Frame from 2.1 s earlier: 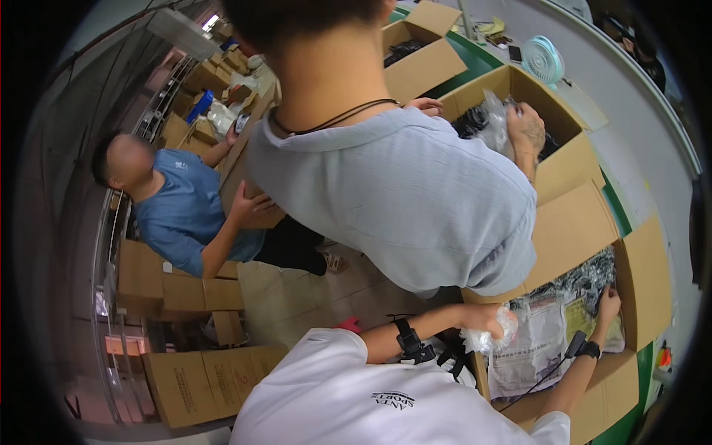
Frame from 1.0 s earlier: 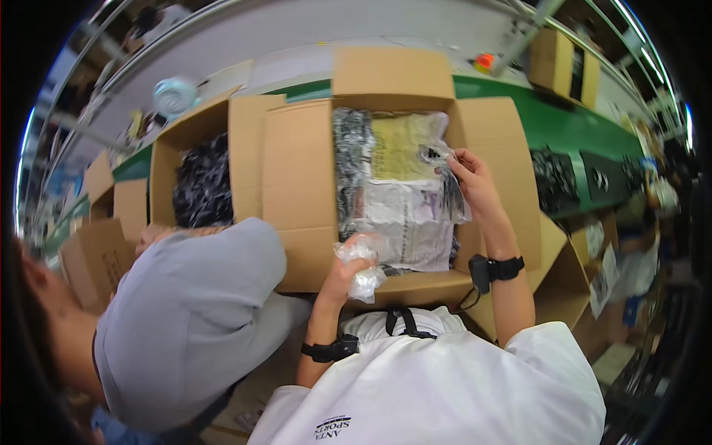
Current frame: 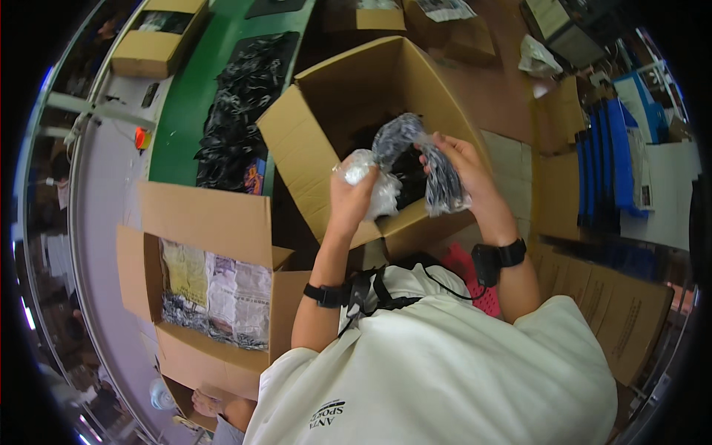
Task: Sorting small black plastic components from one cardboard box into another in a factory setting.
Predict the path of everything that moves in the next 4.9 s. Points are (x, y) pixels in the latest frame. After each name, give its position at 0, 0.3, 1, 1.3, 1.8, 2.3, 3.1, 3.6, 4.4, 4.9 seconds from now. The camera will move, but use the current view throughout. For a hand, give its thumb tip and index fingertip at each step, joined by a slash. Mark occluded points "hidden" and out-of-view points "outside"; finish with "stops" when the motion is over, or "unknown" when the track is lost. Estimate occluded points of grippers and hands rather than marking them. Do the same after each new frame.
wad of crumpled clear plastic bags: (369, 182) (384, 172) (359, 203) (354, 211) (339, 235) (332, 253) (316, 262) (313, 241) (366, 151) (335, 247)
clear bag of black parts: (443, 181) (454, 155) (454, 129) (458, 118) (441, 108) (434, 109) (429, 111) (437, 112) (482, 185) hidden
clear bag of black parts: (394, 136) (393, 154) (384, 176) (378, 181) (359, 200) (353, 220) (335, 231) (342, 199) (393, 138) hidden
left hand: (377, 167)/(376, 165) (386, 167)/(381, 165) (366, 196)/(363, 192) (359, 206)/(357, 200) (342, 224)/(341, 214) (335, 245)/(333, 231) (318, 259)/(315, 250) (317, 234)/(308, 220) (374, 143)/(368, 131) (323, 221)/(334, 207)
right hand: (436, 137)/(421, 144) (457, 127)/(448, 121) (461, 107)/(455, 94) (470, 94)/(463, 85) (456, 89)/(450, 82) (442, 85)/(439, 79) (440, 83)/(432, 77) (447, 82)/(442, 76) (497, 134)/(487, 133) (312, 215)/(303, 209)

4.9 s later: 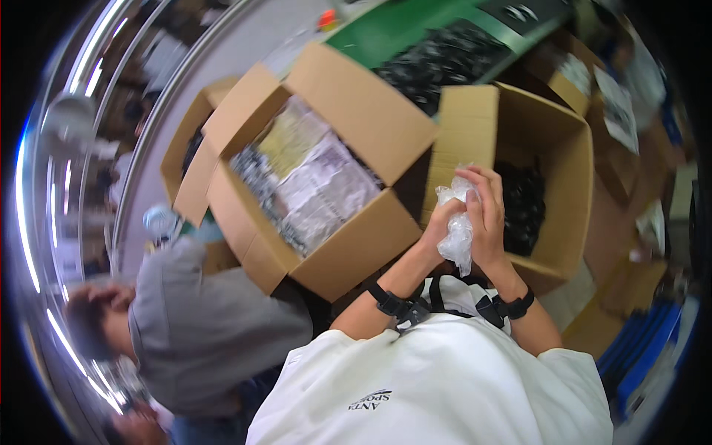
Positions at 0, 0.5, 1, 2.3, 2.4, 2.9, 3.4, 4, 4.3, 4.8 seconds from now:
wad of crumpled clear plastic bags: (457, 228) (320, 258) (285, 232) (295, 239) (278, 234) (357, 211) (517, 223) (540, 204) (505, 195) (482, 202)
clear bag of black parts: hidden hidden hidden (258, 151) (262, 153) (370, 149) (562, 196) (580, 175) (589, 168) (592, 169)
clear bag of black parts: hidden hidden hidden (257, 158) (260, 160) (353, 154) (544, 178) (564, 169) (515, 153) (493, 162)
left hand: (458, 203)/(473, 200) (300, 215)/(317, 191) (271, 206)/(279, 204) (291, 223)/(284, 218) (276, 214)/(268, 204) (371, 188)/(367, 178) (531, 204)/(523, 201) (549, 189)/(543, 185) (516, 177)/(509, 174) (494, 179)/(491, 176)
right hand: (472, 191)/(465, 181) (298, 221)/(294, 216) (255, 196)/(257, 190) (257, 146)/(252, 131) (263, 148)/(255, 130) (373, 164)/(366, 130) (570, 194)/(570, 177) (597, 178)/(596, 177) (601, 172)/(600, 168) (609, 168)/(607, 168)

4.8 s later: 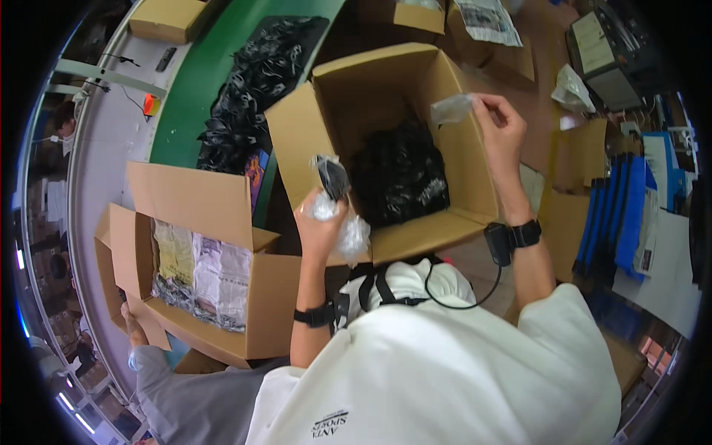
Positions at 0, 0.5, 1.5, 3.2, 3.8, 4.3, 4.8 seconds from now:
wad of crumpled clear plastic bags: (340, 224) (324, 250) (324, 270) (303, 265) (242, 298) (239, 317) (240, 340)
clear bag of black parts: (452, 109) (441, 183) (460, 193) (451, 152) hidden hidden hidden
clear bag of black parts: (332, 177) (313, 206) (313, 229) hidden hidden hidden hidden
left hand: (341, 194)/(338, 190) (328, 227)/(326, 218) (327, 247)/(326, 236) (297, 237)/(293, 235) (252, 323)/(260, 311) (222, 300)/(224, 296) (232, 333)/(231, 332)
right hand: (473, 97)/(472, 96) (429, 167)/(440, 172) (451, 184)/(456, 194) (453, 120)/(459, 127) (210, 288)/(213, 276) (195, 297)/(193, 283) (183, 274)/(183, 264)

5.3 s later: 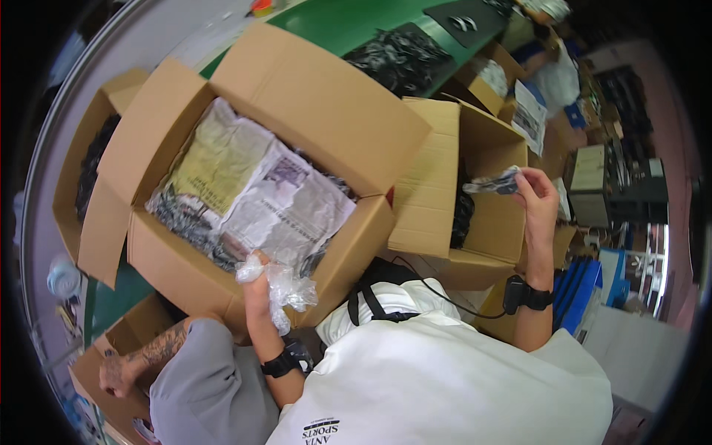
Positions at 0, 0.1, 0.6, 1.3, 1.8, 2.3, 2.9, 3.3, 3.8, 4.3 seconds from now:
wad of crumpled clear plastic bags: (280, 287) (290, 282) (306, 274) (311, 303) (278, 321) (274, 311) (284, 294) (284, 300) (278, 317) (293, 307)
clear bag of black parts: (495, 182) (510, 200) (512, 205) hidden hidden hidden hidden hidden hidden hidden
clear bag of black parts: hidden hidden hidden hidden (187, 215) (235, 211) (511, 210) (457, 230) hidden hidden
left hand: (278, 264)/(274, 266) (282, 259)/(277, 261) (302, 251)/(297, 251) (302, 263)/(308, 265) (264, 300)/(266, 301) (264, 293)/(260, 292) (283, 272)/(277, 266) (288, 274)/(304, 265) (262, 310)/(270, 299) (248, 340)/(249, 331)
right hand: (518, 175)/(516, 170) (525, 195)/(525, 192) (527, 202)/(527, 200) (303, 255)/(297, 251) (189, 226)/(188, 198) (236, 197)/(231, 189) (527, 209)/(529, 207) (472, 220)/(475, 210) (249, 244)/(253, 238) (243, 223)/(238, 215)

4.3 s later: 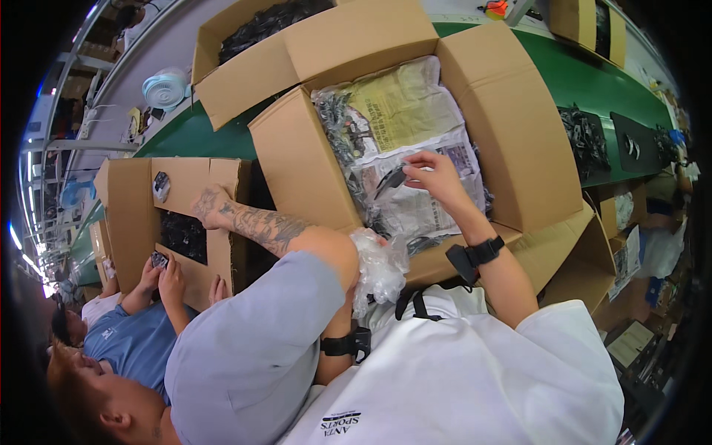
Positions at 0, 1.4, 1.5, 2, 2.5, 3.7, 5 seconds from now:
wad of crumpled clear plastic bags: (377, 267) (411, 308) (387, 303) (355, 297) (389, 279) (419, 277) (360, 273)
clear bag of black parts: hidden hidden hidden (385, 222) (570, 291) (576, 309) hidden
left hand: (316, 265)/(322, 257) (425, 272)/(428, 262) (398, 280)/(401, 273) (359, 278)/(357, 280) (402, 256)/(399, 257) (430, 264)/(433, 252) (319, 241)/(329, 239)
right hand: (406, 171)/(404, 162) (438, 273)/(434, 266) (425, 242)/(419, 236) (392, 214)/(393, 203) (583, 306)/(587, 301) (592, 314)/(596, 312) (379, 171)/(379, 168)

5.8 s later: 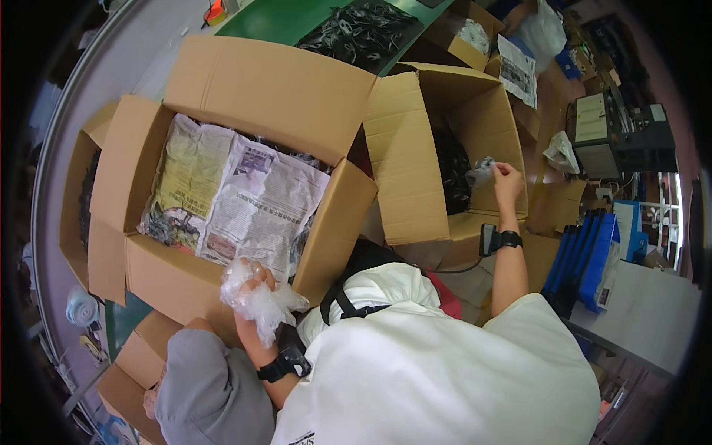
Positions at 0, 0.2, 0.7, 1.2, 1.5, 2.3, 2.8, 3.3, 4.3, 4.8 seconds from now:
wad of crumpled clear plastic bags: (261, 298) (260, 292) (260, 294) (282, 273) (281, 275) (271, 287) (277, 283) (287, 287) (298, 263) (269, 267)
clear bag of black parts: (481, 172) (482, 169) (492, 172) (534, 170) (498, 180) (489, 184) (493, 182) (495, 178) (338, 244) hidden
left hand: (257, 281)/(251, 270) (257, 281)/(251, 268) (255, 281)/(255, 269) (284, 255)/(279, 250) (283, 258)/(281, 260) (268, 272)/(270, 272) (276, 269)/(279, 261) (283, 267)/(286, 260) (253, 253)/(245, 234) (260, 268)/(248, 251)
right hand: (491, 165)/(494, 163) (499, 168)/(502, 167) (511, 157)/(511, 153) (539, 155)/(530, 145) (506, 160)/(504, 160) (494, 173)/(491, 172) (496, 164)/(494, 162) (505, 162)/(504, 148) (340, 215)/(337, 218) (255, 249)/(248, 245)

